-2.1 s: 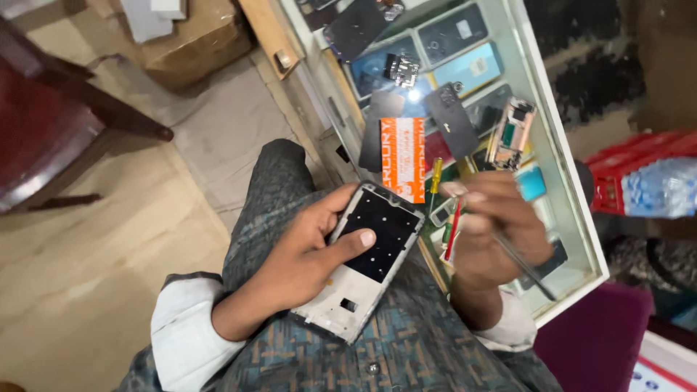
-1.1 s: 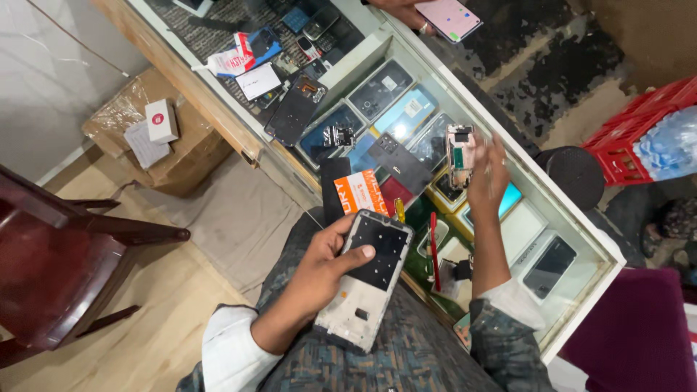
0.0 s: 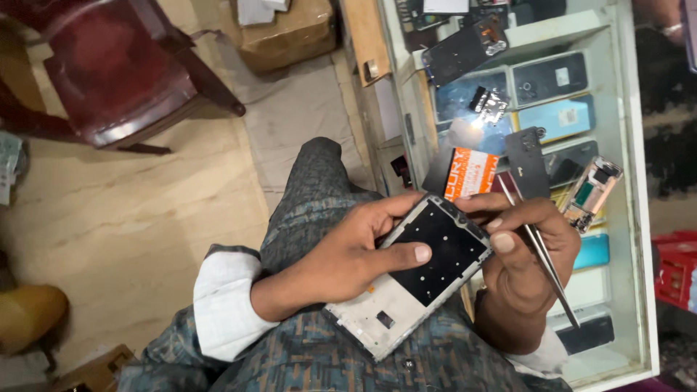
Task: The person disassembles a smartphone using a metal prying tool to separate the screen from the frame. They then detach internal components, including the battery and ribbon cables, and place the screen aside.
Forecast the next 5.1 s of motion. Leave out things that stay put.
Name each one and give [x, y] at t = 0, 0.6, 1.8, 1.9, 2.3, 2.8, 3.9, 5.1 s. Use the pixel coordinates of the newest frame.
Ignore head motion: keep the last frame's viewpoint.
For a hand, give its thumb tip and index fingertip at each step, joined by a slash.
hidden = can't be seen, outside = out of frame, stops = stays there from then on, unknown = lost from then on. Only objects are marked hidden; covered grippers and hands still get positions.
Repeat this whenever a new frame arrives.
grey phone midframe with black patch: [408, 278] [418, 295] [444, 155] [448, 160] [444, 149] [424, 163] [381, 164] [414, 155]
metal tweezers: [539, 250] [560, 280] [541, 225] [541, 231] [540, 229] [543, 262] [488, 284] [494, 268]
left hand: [431, 255]/[447, 227] [429, 288]/[461, 240] unknown
right hand: [503, 235]/[499, 228] [520, 279]/[512, 260] [517, 192]/[520, 193] [514, 197]/[517, 191] [517, 200]/[523, 190] [557, 241]/[514, 204] [456, 253]/[454, 233] [473, 218]/[491, 219]

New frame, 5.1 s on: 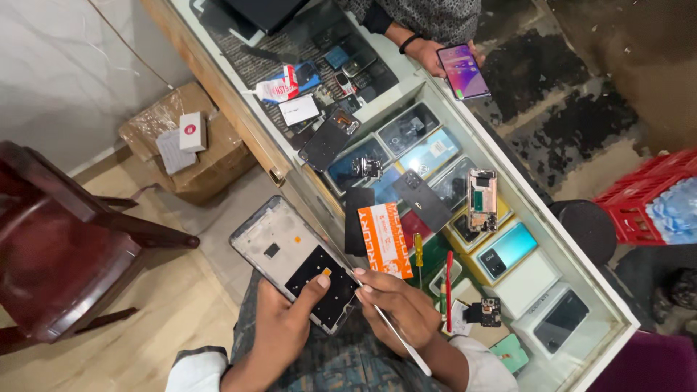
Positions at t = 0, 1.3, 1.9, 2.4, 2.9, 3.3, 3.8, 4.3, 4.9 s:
grey phone midframe with black patch: [297, 265] [283, 315] [213, 360] outside outside [295, 349] [365, 327] [336, 308] [235, 288]
metal tweezers: [390, 324] [352, 361] [372, 361] outside outside [395, 357] hidden hidden [367, 307]
left hand: [323, 279]/[322, 255] [306, 336]/[312, 317] [230, 381]/[245, 339] outside/[206, 373] outside/[237, 391] [316, 372]/[319, 337] [389, 346]/[383, 320] [356, 329]/[356, 302] [249, 305]/[262, 280]
right hand: [361, 291]/[370, 288] [325, 329]/[335, 327] [358, 349]/[335, 329] [242, 378]/[232, 367] [281, 391]/[280, 386] [372, 341]/[360, 343] outside outside [343, 294]/[345, 303]

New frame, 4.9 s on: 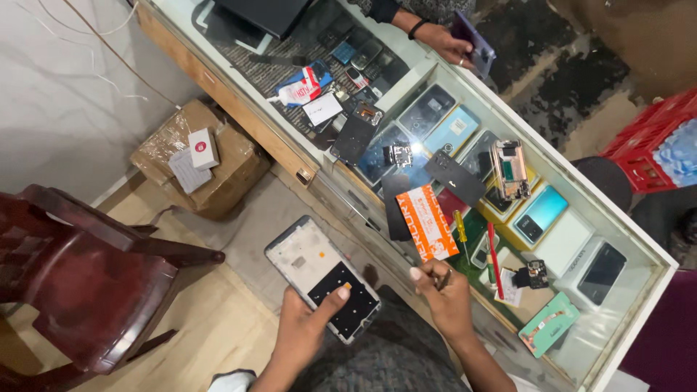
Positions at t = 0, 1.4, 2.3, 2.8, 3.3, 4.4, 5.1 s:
grey phone midframe with black patch: [322, 279] [373, 261] [400, 245] [410, 245] [407, 246] [373, 262] [352, 244]
metal tweezers: [441, 281] hidden hidden hidden hidden hidden [558, 294]
rose-gold phone chassis: [510, 169] [510, 169] [564, 161] [576, 171] [540, 171] [526, 186] [526, 186]
purple smartphone: [474, 45] [474, 45] [474, 45] [474, 45] [474, 45] [455, 131] [503, 250]
left hand: [342, 292]/[343, 268] [414, 275]/[399, 243] [439, 250]/[426, 227] [444, 251]/[428, 231] [443, 252]/[436, 234] [411, 273]/[402, 248] [387, 265]/[381, 236]
right hand: [415, 272]/[416, 281] [521, 388]/outside [596, 131]/[559, 136] [632, 149]/[586, 129] [528, 168]/[557, 162] [483, 129]/[482, 134] [528, 271]/[536, 262]

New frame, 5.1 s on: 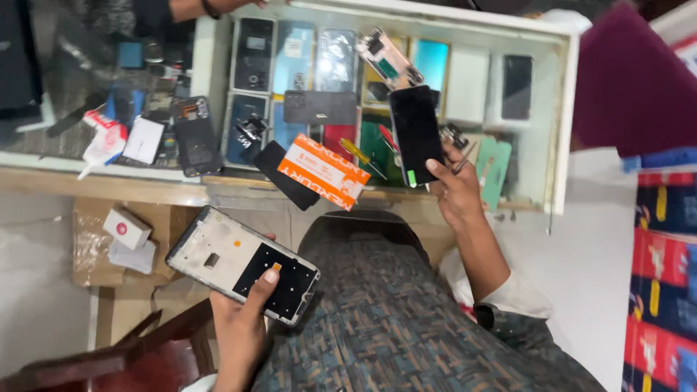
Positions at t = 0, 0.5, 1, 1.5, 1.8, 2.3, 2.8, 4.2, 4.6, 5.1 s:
grey phone midframe with black patch: [244, 265] [283, 276] [279, 268] [314, 180] [322, 168] stops
metal tweezers: [464, 159] [527, 242] [450, 227] [473, 223] [482, 222] [430, 197] [384, 175] [390, 160] stops
purple smartphone: [417, 135] [495, 208] [400, 212] [424, 199] [435, 189] [328, 215] [241, 290] [335, 278] [381, 269] [457, 179]
left hand: [273, 272]/[260, 242] [305, 294]/[308, 274] [300, 282]/[302, 272] [331, 175]/[332, 180] [332, 165]/[332, 183] [302, 197]/[315, 179] [232, 270]/[266, 239] [347, 256]/[353, 266] [396, 249]/[394, 262] [360, 251]/[361, 251]
right hand: [426, 158]/[431, 141] [492, 223]/[506, 212] [411, 226]/[415, 203] [435, 223]/[439, 197] [444, 217]/[449, 193] [335, 246]/[341, 222] [380, 182]/[382, 164] [378, 212]/[362, 196] [378, 272]/[374, 259] [458, 175]/[460, 188]

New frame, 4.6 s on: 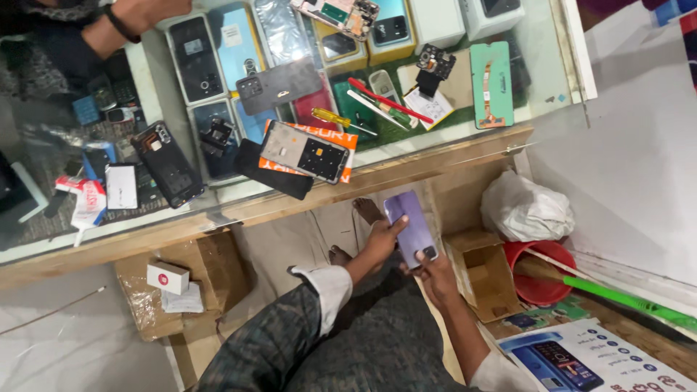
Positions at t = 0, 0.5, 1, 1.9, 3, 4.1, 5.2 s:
grey phone midframe with black patch: [306, 151] [306, 151] [306, 151] [306, 151] [306, 151] [295, 149] [346, 241]
purple smartphone: [411, 230] [458, 101] [439, 18] outside stops
left hand: [420, 203]/[423, 218] [384, 219]/[386, 219] [357, 240]/[360, 241] [340, 204]/[345, 204] [303, 211]/[308, 197] [240, 220]/[235, 201] [285, 267]/[281, 237]
right hand: [407, 233]/[400, 221] [459, 93]/[467, 108] [441, 28]/[437, 15] [413, 4]/outside [383, 165]/[381, 157] [282, 191]/[250, 112] outside

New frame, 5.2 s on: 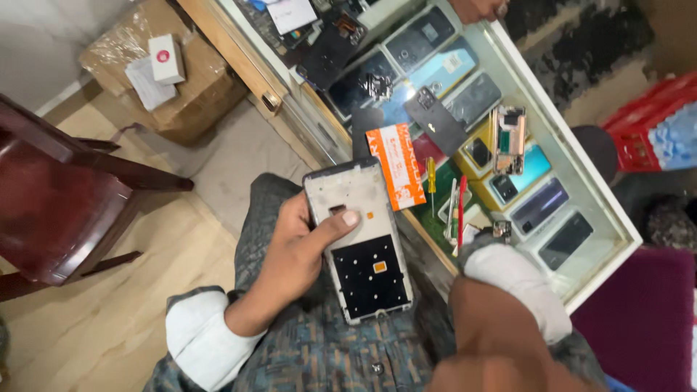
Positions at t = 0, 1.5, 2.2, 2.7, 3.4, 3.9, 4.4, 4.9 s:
grey phone midframe with black patch: [357, 241] [372, 245] [334, 242] [353, 237] [387, 263] [383, 271] [385, 274] [386, 279]
metal tweezers: [451, 209] [451, 209] [451, 209] [451, 206] [531, 212] [451, 261] [440, 268] [442, 271]
left hand: [352, 215]/[362, 197] [366, 234]/[375, 189] [339, 228]/[364, 192] [361, 214]/[383, 184] [382, 241]/[410, 203] [355, 244]/[395, 209] [355, 245]/[394, 208] [360, 252]/[388, 219]
right hand: outside [393, 213]/[396, 198] [441, 217]/[444, 214] [441, 225]/[452, 218] [514, 211]/[526, 202] [422, 245]/[434, 237] [414, 254]/[419, 237] [409, 255]/[423, 242]

